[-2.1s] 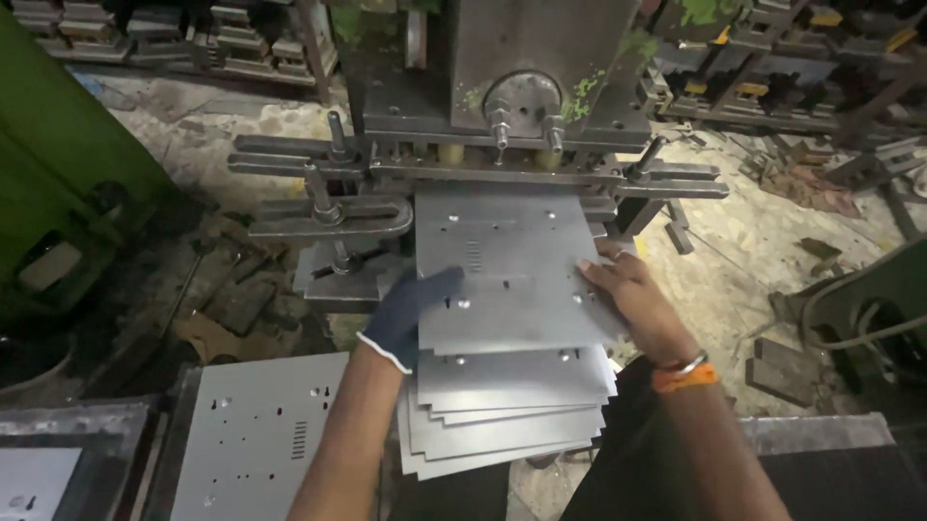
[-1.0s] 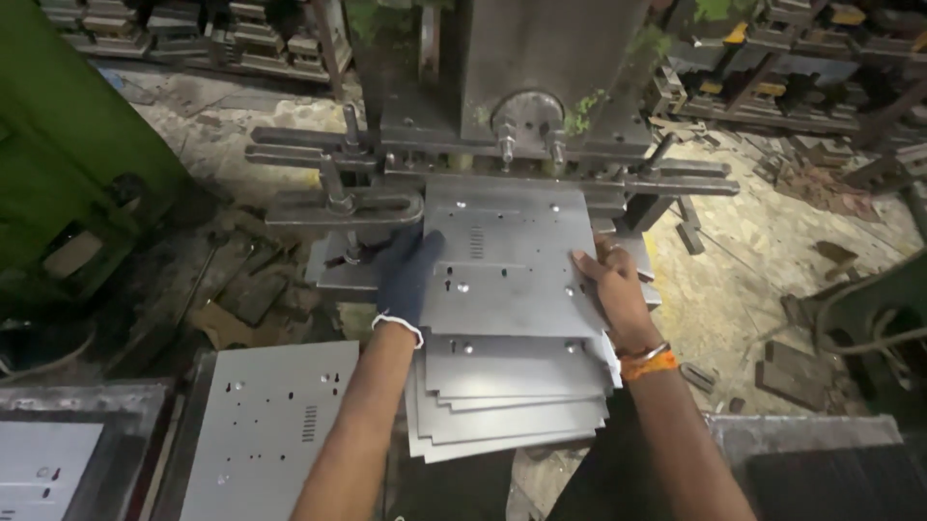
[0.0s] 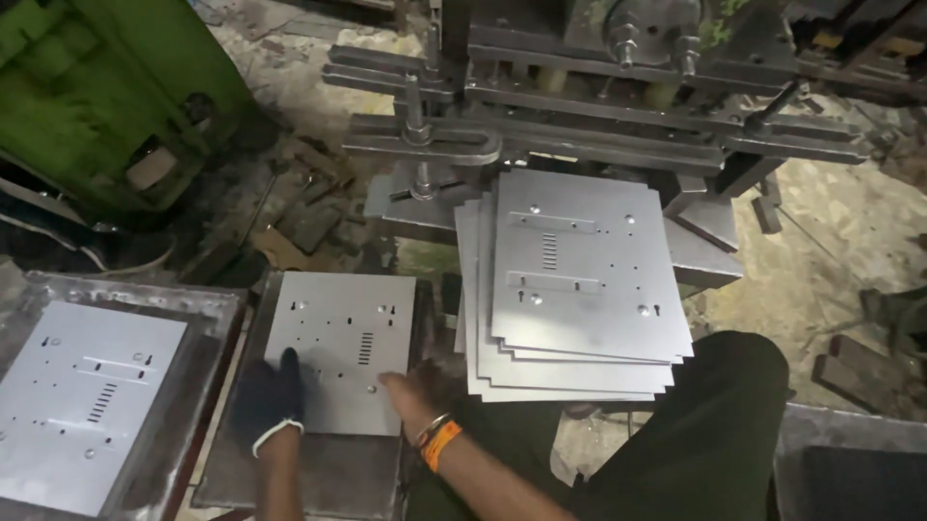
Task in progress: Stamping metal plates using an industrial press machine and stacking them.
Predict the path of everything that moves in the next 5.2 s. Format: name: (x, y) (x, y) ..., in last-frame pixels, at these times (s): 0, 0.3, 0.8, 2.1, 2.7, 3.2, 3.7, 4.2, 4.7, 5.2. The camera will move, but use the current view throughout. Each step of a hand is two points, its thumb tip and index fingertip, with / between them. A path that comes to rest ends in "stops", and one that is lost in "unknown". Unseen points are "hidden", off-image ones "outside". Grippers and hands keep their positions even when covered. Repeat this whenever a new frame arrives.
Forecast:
perforated metal plate: (338, 350) (329, 342) (406, 299) (590, 209) (609, 270) (598, 209) (590, 210) (591, 215) (591, 322) (591, 322)
left hand: (287, 350)/(257, 365) (295, 350)/(273, 363) (335, 311)/(337, 303) (511, 186)/(514, 179) (546, 264)/(559, 245) (527, 200)/(532, 196) (512, 190)/(519, 187) (510, 195)/(515, 184) (357, 252)/(357, 248) (291, 330)/(270, 339)
right hand: (376, 375)/(384, 362) (343, 384)/(364, 355) (493, 321)/(501, 291) (649, 195)/(659, 181) (572, 265)/(602, 195) (668, 204)/(659, 220) (653, 200)/(659, 197) (650, 208)/(657, 221) (507, 287)/(505, 260) (354, 369)/(373, 346)

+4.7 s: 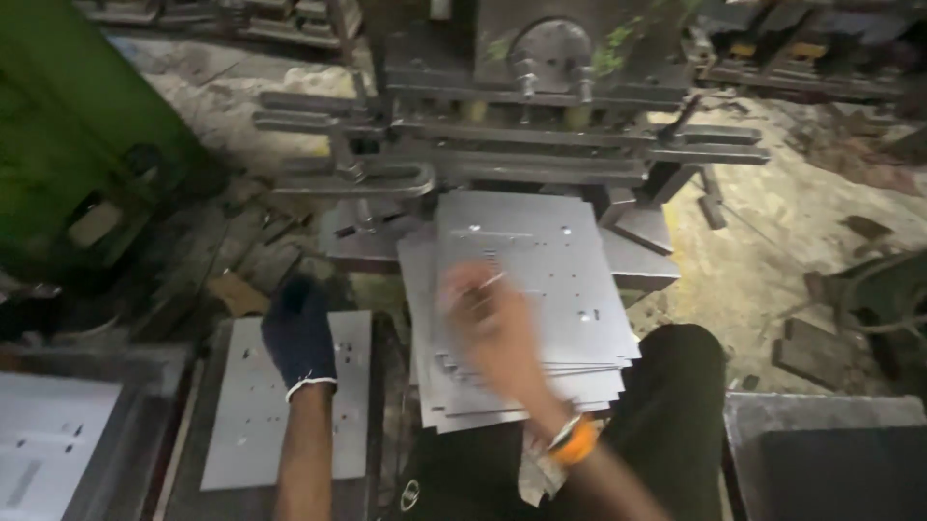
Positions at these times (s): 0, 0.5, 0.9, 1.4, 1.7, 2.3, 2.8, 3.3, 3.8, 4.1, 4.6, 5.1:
perforated metal plate: (287, 398) (290, 391) (276, 377) (522, 274) (532, 229) (529, 230) (523, 312) (542, 253) (537, 231) (532, 223) (531, 224) (532, 234)
left hand: (310, 287)/(311, 283) (250, 372)/(230, 384) (226, 369)/(225, 377) (454, 288)/(456, 258) (464, 215)/(467, 210) (457, 212)/(458, 197) (460, 259)/(491, 247) (481, 243)/(491, 227) (469, 209)/(476, 204) (465, 215)/(477, 219) (444, 216)/(463, 216) (441, 235)/(426, 212)
right hand: (454, 310)/(450, 284) (319, 406)/(340, 380) (298, 394)/(300, 377) (600, 279)/(592, 264) (608, 227)/(611, 216) (593, 223)/(603, 215) (527, 262)/(521, 203) (614, 231)/(643, 203) (612, 239)/(611, 216) (604, 234)/(599, 219) (604, 231)/(598, 216) (606, 241)/(604, 224)

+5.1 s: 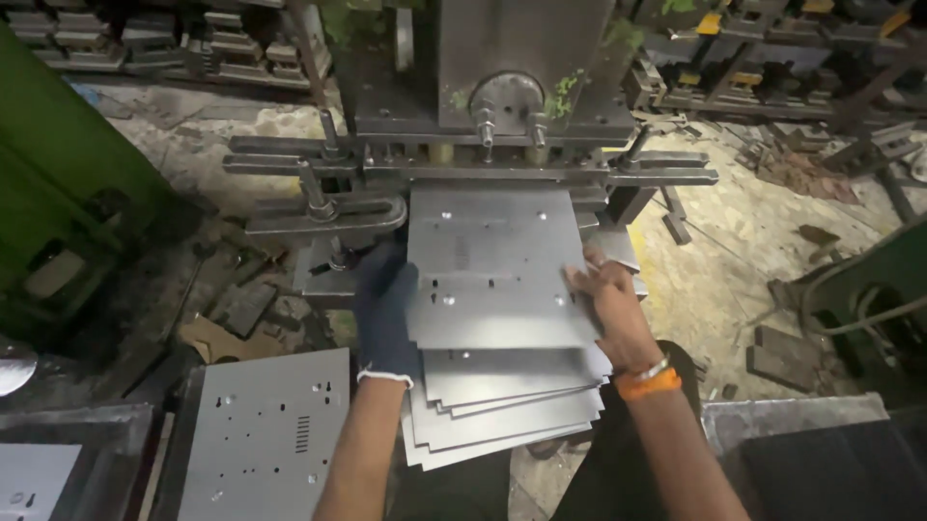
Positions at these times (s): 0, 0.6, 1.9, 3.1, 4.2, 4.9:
perforated metal plate: (498, 265) (501, 303) (498, 322) (514, 358) stops
perforated metal plate: (268, 436) (268, 436) (268, 436) (265, 432) (512, 260) (501, 257)
left hand: (409, 271)/(393, 249) (439, 327)/(422, 291) (536, 368)/(512, 340) (228, 462)/(202, 458) (449, 259)/(449, 254) (432, 249)/(433, 235)
right hand: (569, 268)/(566, 252) (541, 303)/(580, 264) (448, 262)/(461, 230) (285, 474)/(300, 445) (582, 254)/(583, 241) (568, 251)/(571, 245)

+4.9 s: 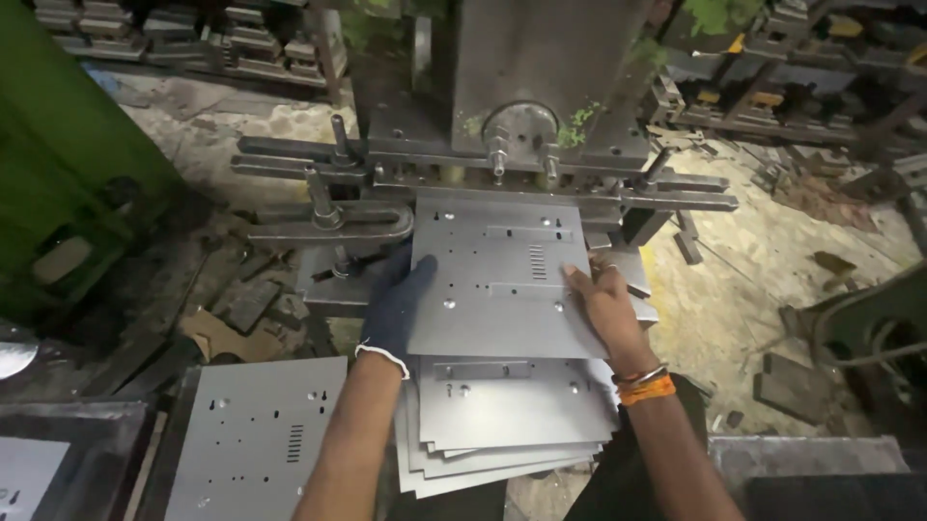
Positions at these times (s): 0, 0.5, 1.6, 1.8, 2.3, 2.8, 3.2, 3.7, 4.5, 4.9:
perforated metal plate: (503, 275) (496, 383) (515, 263) (509, 272) (509, 378) stops
perforated metal plate: (261, 443) (261, 443) (261, 443) (261, 443) (261, 443) (261, 443) (250, 442) (207, 434) (502, 273) (498, 268)
left hand: (432, 263)/(434, 247) (437, 326)/(481, 308) (423, 250)/(435, 243) (423, 256)/(427, 248) (365, 318)/(359, 298) (225, 425)/(178, 430) (226, 435)/(208, 459) (226, 439)/(226, 446) (451, 264)/(453, 263) (441, 252)/(446, 246)
right hand: (574, 270)/(577, 263) (477, 327)/(473, 260) (581, 262)/(578, 265) (575, 263)/(576, 265) (582, 299)/(606, 272) (296, 453)/(328, 417) (294, 477)/(317, 446) (262, 439)/(272, 421) (574, 274)/(565, 263) (566, 267)/(563, 272)

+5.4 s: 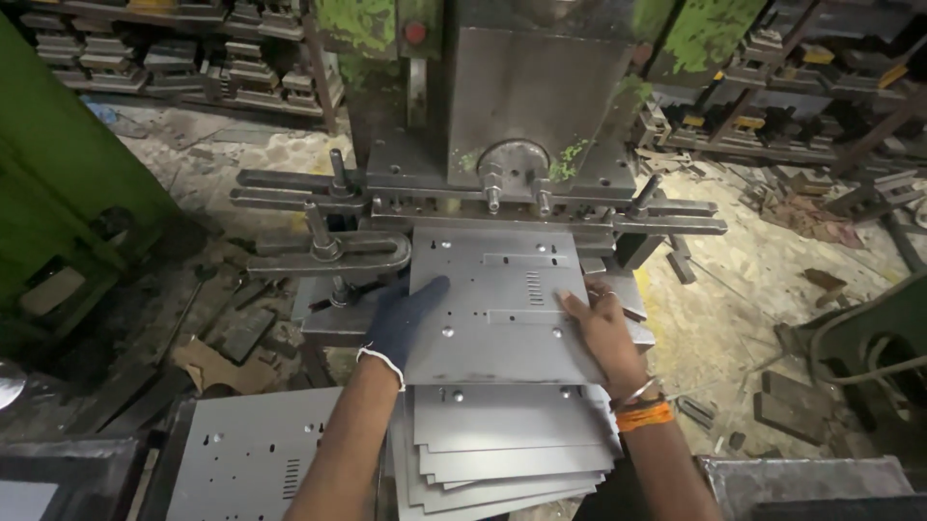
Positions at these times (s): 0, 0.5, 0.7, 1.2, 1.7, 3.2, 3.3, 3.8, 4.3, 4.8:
perforated metal plate: (500, 301) (514, 396) (531, 375) (519, 294) (505, 294) (467, 402) stops
perforated metal plate: (255, 475) (255, 475) (255, 475) (255, 475) (255, 475) (255, 475) outside outside (460, 396) (502, 303)
left hand: (441, 284)/(446, 275) (421, 328)/(466, 324) (482, 370)/(494, 348) (458, 273)/(467, 269) (399, 271)/(417, 263) (208, 498)/(179, 516) (206, 496)/outside (199, 517)/(188, 492) (394, 412)/(396, 363) (436, 290)/(441, 285)
right hand: (565, 296)/(569, 286) (509, 338)/(505, 263) (502, 352)/(516, 293) (580, 286)/(573, 281) (571, 286)/(566, 284) (317, 491)/(319, 493) (315, 500)/(316, 504) (256, 504)/(274, 489) (551, 376)/(561, 390) (571, 296)/(575, 310)

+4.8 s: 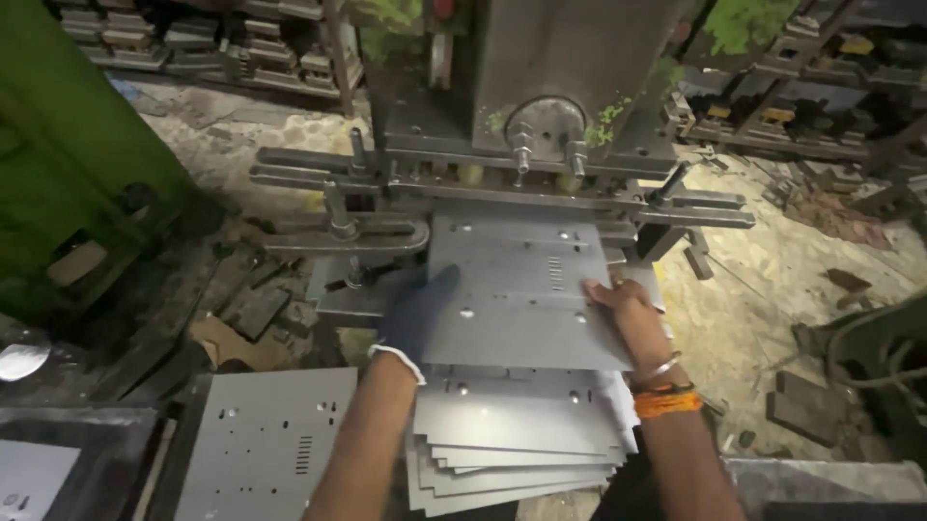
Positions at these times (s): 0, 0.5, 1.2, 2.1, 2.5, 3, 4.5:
perforated metal plate: (521, 285) (521, 286) (523, 351) (547, 285) (535, 282) (533, 306) (507, 389)
perforated metal plate: (269, 454) (269, 454) (269, 454) (269, 454) (269, 454) (269, 454) (272, 426)
left hand: (453, 272)/(458, 268) (446, 270)/(452, 268) (450, 310)/(480, 300) (471, 283)/(478, 268) (458, 272)/(463, 258) (440, 288)/(441, 283) (222, 469)/(208, 461)
right hand: (590, 284)/(593, 300) (588, 283)/(596, 299) (560, 307)/(562, 259) (607, 269)/(602, 271) (597, 269)/(606, 264) (595, 285)/(598, 287) (287, 471)/(296, 447)

